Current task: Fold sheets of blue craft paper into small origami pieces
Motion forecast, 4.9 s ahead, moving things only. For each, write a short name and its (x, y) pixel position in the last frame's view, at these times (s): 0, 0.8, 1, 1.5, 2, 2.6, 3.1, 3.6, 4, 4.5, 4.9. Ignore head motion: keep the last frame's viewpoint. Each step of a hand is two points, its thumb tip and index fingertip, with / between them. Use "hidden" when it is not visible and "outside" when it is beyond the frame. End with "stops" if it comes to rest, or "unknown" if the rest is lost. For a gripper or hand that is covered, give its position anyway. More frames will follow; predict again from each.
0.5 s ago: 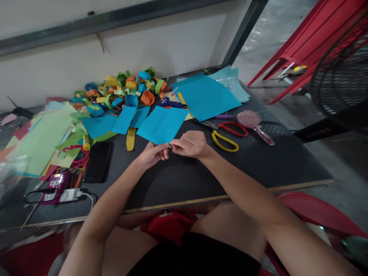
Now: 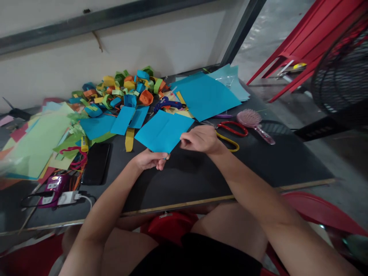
small blue paper sheet: (164, 132) (161, 129) (167, 120) (164, 128) (161, 130) (160, 132) (160, 130) (158, 131) (160, 135) (160, 135) (150, 127)
left hand: (168, 156)/(166, 159) (162, 159)/(164, 168) (166, 145)/(163, 148) (162, 144)/(160, 148) (164, 143)/(163, 145) (165, 144)/(162, 145) (167, 145)/(166, 146) (166, 144)/(166, 143) (169, 152)/(165, 149) (167, 151)/(155, 132) (159, 142)/(161, 134)
right hand: (182, 139)/(183, 139) (175, 139)/(172, 137) (176, 132)/(176, 133) (167, 143)/(164, 143) (172, 140)/(170, 142) (181, 134)/(180, 137) (175, 139)/(173, 140) (175, 137)/(175, 140) (192, 123)/(193, 124) (185, 129)/(195, 135) (183, 130)/(195, 136)

